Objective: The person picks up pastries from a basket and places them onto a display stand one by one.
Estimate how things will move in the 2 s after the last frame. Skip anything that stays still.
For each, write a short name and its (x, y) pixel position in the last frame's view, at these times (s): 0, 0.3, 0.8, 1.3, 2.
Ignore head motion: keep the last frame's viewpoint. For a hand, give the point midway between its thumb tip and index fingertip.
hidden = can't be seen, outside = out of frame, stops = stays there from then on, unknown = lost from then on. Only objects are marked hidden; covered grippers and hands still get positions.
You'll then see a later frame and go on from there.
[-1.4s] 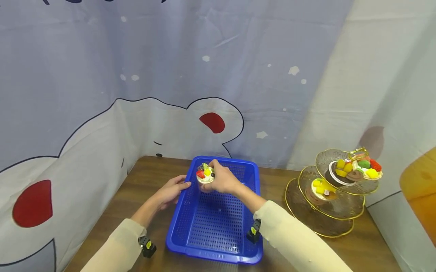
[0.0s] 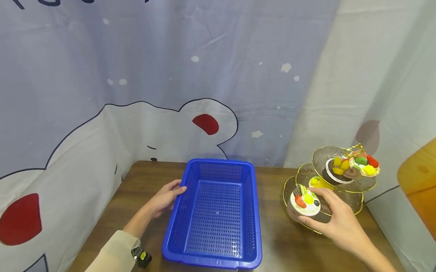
round cake with white cream and fruit topping: (305, 204) (328, 213) (352, 211) (350, 201) (348, 197)
right hand: (298, 203) (321, 211) (347, 210) (347, 198) (341, 194)

